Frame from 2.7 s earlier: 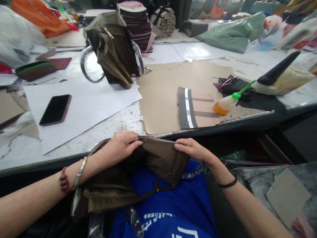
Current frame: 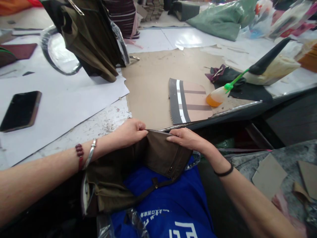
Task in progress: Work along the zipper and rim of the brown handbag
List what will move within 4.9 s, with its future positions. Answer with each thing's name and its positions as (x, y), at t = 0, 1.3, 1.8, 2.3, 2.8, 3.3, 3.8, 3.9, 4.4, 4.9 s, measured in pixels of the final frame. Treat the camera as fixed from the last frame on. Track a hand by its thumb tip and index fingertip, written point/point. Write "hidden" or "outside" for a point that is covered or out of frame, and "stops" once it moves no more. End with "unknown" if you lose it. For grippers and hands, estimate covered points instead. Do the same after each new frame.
brown handbag with olive lining: (133, 161) (128, 165) (129, 168) (132, 165) (130, 163) (130, 167) (153, 176) (157, 176) (177, 182) (158, 164)
left hand: (146, 132)/(142, 138) (144, 138)/(142, 141) (138, 136)/(139, 139) (139, 133)/(138, 140) (138, 132)/(137, 139) (138, 140)/(140, 141) (107, 198)/(105, 163) (110, 196)/(112, 167) (125, 178)/(142, 159) (128, 151)/(138, 143)
right hand: (166, 138)/(175, 142) (152, 134)/(155, 140) (154, 136)/(156, 141) (154, 135)/(149, 135) (150, 133)/(153, 135) (151, 134)/(153, 137) (182, 142)/(183, 149) (192, 146)/(192, 153) (218, 144)/(220, 152) (165, 134)/(167, 130)

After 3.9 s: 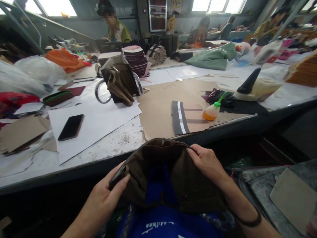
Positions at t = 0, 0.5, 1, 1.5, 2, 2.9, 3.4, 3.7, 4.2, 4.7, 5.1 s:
brown handbag with olive lining: (161, 171) (176, 173) (162, 162) (156, 159) (154, 161) (157, 162) (157, 162) (159, 161) (159, 160) stops
left hand: (129, 176)/(129, 162) (140, 158)/(150, 152) (140, 150)/(148, 146) (137, 146)/(143, 144) (138, 147)/(142, 144) (140, 147)/(142, 148) (140, 145)/(143, 146) stops
right hand: (188, 149)/(191, 156) (210, 147)/(213, 155) (168, 140)/(169, 138) (159, 149)/(162, 151) (152, 148)/(156, 150) (151, 142)/(157, 148) (151, 142)/(157, 147) (155, 141)/(159, 145) (155, 140)/(160, 143) stops

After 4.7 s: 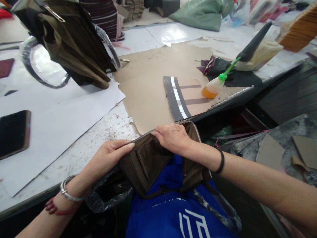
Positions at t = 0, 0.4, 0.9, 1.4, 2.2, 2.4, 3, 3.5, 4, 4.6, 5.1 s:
brown handbag with olive lining: (163, 159) (163, 157) (164, 155) (165, 156) (168, 158) (168, 157) stops
left hand: (136, 146)/(140, 145) (138, 146)/(142, 146) (143, 141)/(143, 144) (152, 135)/(143, 143) (151, 137)/(148, 145) (151, 137)/(148, 145) (154, 135)/(155, 136) (162, 132)/(157, 138) (161, 132)/(157, 138) stops
right hand: (154, 133)/(159, 135) (153, 132)/(158, 134) (154, 131)/(158, 134) (155, 131)/(160, 134) (171, 128)/(176, 131) (170, 128)/(176, 131) (171, 128)/(175, 130) (172, 128)/(175, 130) (174, 132)/(179, 133) (174, 127)/(180, 130) (174, 127)/(179, 129)

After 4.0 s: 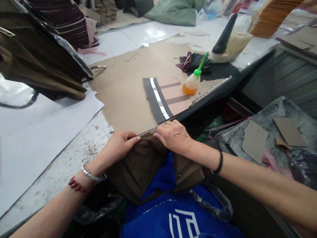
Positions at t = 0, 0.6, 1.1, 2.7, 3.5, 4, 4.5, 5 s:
brown handbag with olive lining: (156, 163) (154, 161) (154, 163) (145, 169) hidden hidden (154, 156) (145, 165)
left hand: (141, 138)/(139, 144) (141, 137)/(139, 144) (141, 138)/(141, 142) (127, 141)/(128, 143) unknown
right hand: (155, 135)/(161, 135) (155, 130)/(162, 132) (155, 130)/(161, 131) (161, 139)/(159, 141) unknown

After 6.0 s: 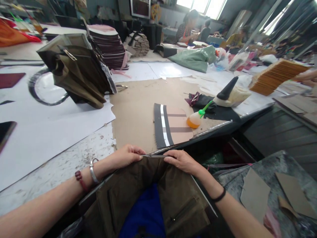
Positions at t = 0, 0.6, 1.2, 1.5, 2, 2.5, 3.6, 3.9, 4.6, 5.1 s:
brown handbag with olive lining: (149, 186) (149, 187) (148, 189) (145, 183) (151, 179) stops
left hand: (144, 160)/(149, 160) (143, 160)/(148, 160) (144, 161)/(148, 160) (146, 161)/(148, 159) (150, 162)/(149, 160) stops
right hand: (166, 158)/(163, 159) (165, 161)/(166, 161) (164, 164)/(168, 160) (162, 212)/(164, 201) (161, 173)/(160, 167) (157, 168)/(158, 166) (156, 170)/(154, 170) (155, 171)/(153, 170) stops

